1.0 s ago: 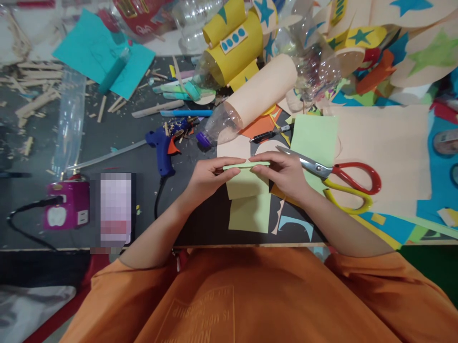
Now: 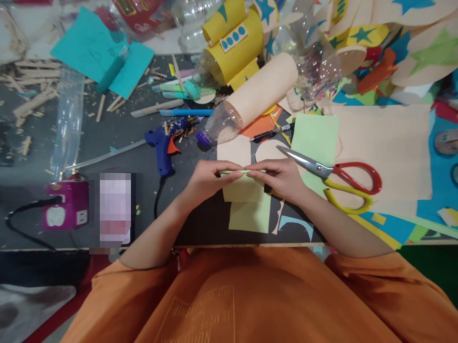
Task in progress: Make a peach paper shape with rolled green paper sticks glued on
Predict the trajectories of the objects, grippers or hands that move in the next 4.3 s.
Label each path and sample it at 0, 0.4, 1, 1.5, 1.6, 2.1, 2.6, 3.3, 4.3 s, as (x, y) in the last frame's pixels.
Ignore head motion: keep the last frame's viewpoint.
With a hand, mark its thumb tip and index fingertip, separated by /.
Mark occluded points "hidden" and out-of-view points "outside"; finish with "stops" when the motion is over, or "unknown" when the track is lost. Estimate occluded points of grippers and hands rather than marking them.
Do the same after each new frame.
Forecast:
left hand: (244, 173)/(244, 175) (239, 167)/(240, 168) (241, 166)/(244, 165) (240, 167)/(242, 164) (240, 167)/(243, 164) (241, 169)/(243, 171) (238, 166)/(241, 167) (239, 167)/(245, 164) (240, 168)/(243, 163)
right hand: (247, 174)/(241, 174) (251, 166)/(247, 166) (250, 166)/(247, 167) (250, 166)/(247, 165) (250, 166)/(247, 165) (248, 171)/(244, 171) (251, 167)/(247, 168) stops

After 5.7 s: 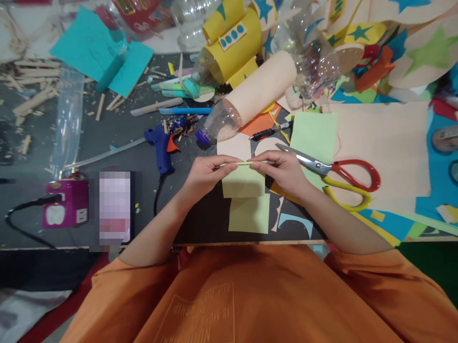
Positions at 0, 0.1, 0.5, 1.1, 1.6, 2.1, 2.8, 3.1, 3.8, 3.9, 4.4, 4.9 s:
right hand: (248, 166)/(246, 167) (248, 166)/(246, 167) (246, 167)/(246, 163) (248, 164)/(250, 167) (248, 166)/(248, 164) (249, 165)/(249, 163) (248, 168)/(245, 167) (244, 169)/(244, 164) (247, 163)/(255, 174) (249, 163)/(257, 176) (247, 165)/(253, 174) (247, 167)/(245, 164)

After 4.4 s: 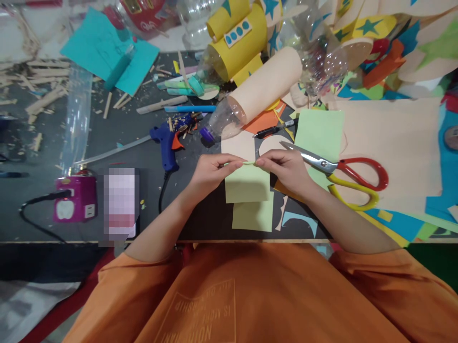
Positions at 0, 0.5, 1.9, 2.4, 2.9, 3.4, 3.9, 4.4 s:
right hand: (252, 162)/(257, 172) (251, 164)/(249, 161) (250, 163)/(249, 163) (251, 163)/(250, 162) (250, 164)/(251, 171) (255, 156)/(254, 161) (251, 162)/(249, 165) (251, 164)/(249, 163)

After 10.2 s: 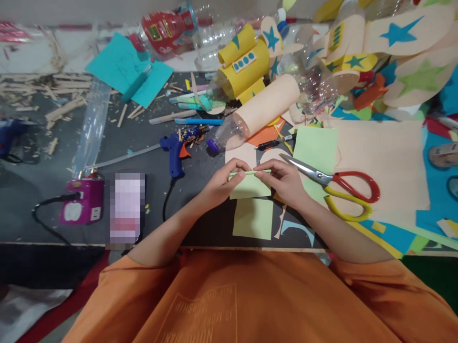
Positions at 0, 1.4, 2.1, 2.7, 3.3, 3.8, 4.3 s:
right hand: (252, 173)/(252, 174) (253, 173)/(251, 174) (253, 172)/(252, 171) (253, 174)/(251, 173) (312, 223)/(275, 183) unknown

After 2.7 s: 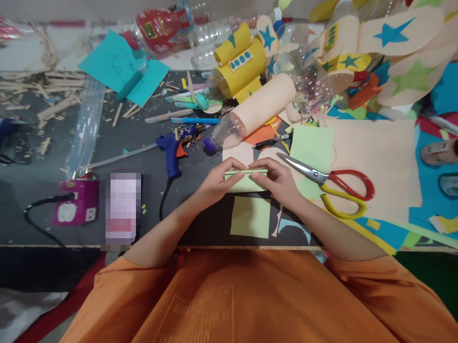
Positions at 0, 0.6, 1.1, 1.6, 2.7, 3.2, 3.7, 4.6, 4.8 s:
right hand: (250, 173)/(248, 172) (307, 220)/(270, 180) unknown

